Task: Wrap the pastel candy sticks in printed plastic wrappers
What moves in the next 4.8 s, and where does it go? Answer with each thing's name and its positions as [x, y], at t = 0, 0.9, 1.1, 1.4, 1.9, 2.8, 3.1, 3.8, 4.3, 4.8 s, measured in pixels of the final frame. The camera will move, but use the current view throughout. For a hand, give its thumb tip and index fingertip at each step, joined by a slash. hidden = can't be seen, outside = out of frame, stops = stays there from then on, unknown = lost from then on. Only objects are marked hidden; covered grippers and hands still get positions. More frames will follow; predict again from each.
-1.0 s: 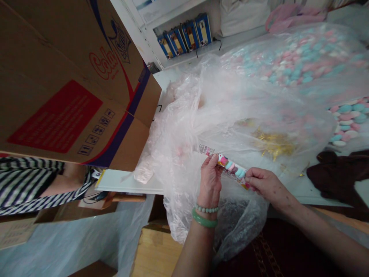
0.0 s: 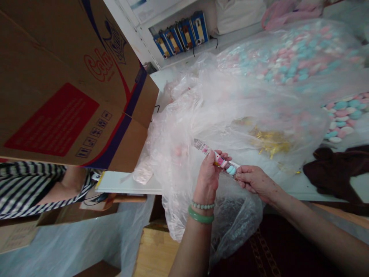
pastel marshmallow candy stick: [223, 162] [221, 163] [221, 164] [221, 161] [219, 163] [215, 164] [216, 164] [215, 162] [218, 164] [218, 165]
left hand: [213, 150]/[220, 153] [215, 153]/[219, 157] [215, 153]/[222, 158] [216, 153]/[220, 153] [210, 149]/[213, 153] [209, 151]/[211, 156] [211, 152]/[211, 158] [204, 149]/[205, 150] [208, 151]/[211, 155] [209, 150]/[212, 154]

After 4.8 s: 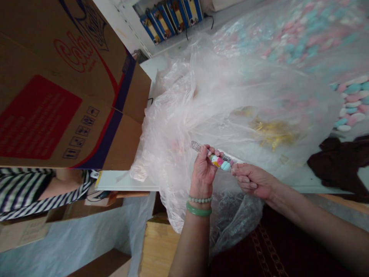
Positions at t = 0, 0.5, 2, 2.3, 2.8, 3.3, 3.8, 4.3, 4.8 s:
stack of printed plastic wrappers: [219, 157] [220, 155] [220, 156] [223, 155] [222, 154] [225, 156] [224, 159] stops
left hand: [206, 145]/[210, 149] [210, 147]/[213, 150] [215, 148]/[218, 151] [219, 149]/[224, 152] [222, 150]/[228, 153] [228, 153]/[237, 157] [218, 145]/[220, 150] [216, 146]/[219, 151] [225, 149]/[225, 155]
right hand: [231, 174]/[235, 174] [229, 172]/[231, 174] [235, 167]/[234, 173] [234, 169]/[232, 174] [231, 163]/[234, 172] [229, 160]/[234, 169] [228, 162]/[233, 169] [233, 166]/[236, 170] [232, 161]/[234, 165]

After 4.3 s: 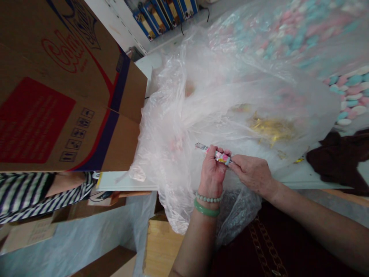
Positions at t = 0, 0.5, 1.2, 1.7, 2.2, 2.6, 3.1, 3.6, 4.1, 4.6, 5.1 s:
pastel marshmallow candy stick: [219, 156] [219, 156] [216, 151] [219, 152] [217, 153] [217, 153] [219, 152] [214, 151] [214, 145] [207, 156] [209, 153]
stack of printed plastic wrappers: [222, 158] [224, 159] [226, 162] [227, 162] [226, 164] [227, 162] [227, 163] [225, 161] hidden hidden hidden
single printed plastic wrapper: hidden hidden [214, 150] [217, 150] [214, 152] [215, 152] [217, 150] [213, 150] [215, 146] [210, 156] [212, 155]
left hand: [213, 145]/[216, 150] [223, 148]/[223, 153] [219, 149]/[218, 147] [226, 148]/[223, 148] [218, 147]/[219, 149] [220, 147]/[223, 151] [223, 147]/[224, 150] [212, 143]/[214, 148] [209, 147]/[219, 150] [209, 153]/[214, 154] [219, 167]/[219, 162]
right hand: [231, 164]/[235, 168] [229, 160]/[232, 163] [230, 160]/[235, 167] [230, 163]/[238, 168] [230, 161]/[236, 167] [231, 159]/[235, 167] [228, 160]/[234, 169] [234, 165]/[237, 170] [230, 165]/[232, 170] [228, 171]/[230, 177] [230, 170]/[231, 175]

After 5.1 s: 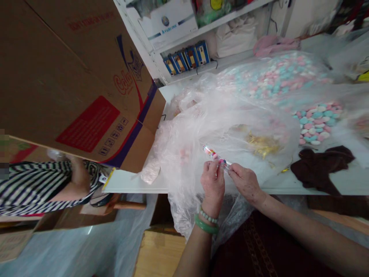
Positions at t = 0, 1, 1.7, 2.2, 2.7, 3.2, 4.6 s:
pastel marshmallow candy stick: [214, 155] [214, 159] [213, 160] [213, 160] [209, 160] [219, 159] [235, 152]
single printed plastic wrapper: [216, 157] [218, 161] [217, 162] [217, 162] [213, 162] [222, 160] [235, 153]
gold twist tie: [284, 170] [284, 170] [284, 170] [284, 170] [284, 170] [284, 170] [289, 163]
left hand: [221, 166]/[222, 163] [225, 173]/[228, 174] [222, 165]/[226, 166] [227, 164]/[232, 165] [227, 160]/[229, 163] [234, 165]/[235, 161] [237, 164]/[235, 170]
right hand: [230, 170]/[230, 176] [233, 174]/[227, 167] [231, 176]/[223, 169] [226, 168]/[228, 174] [229, 174]/[226, 172] [234, 170]/[232, 171] [293, 163]/[292, 168]

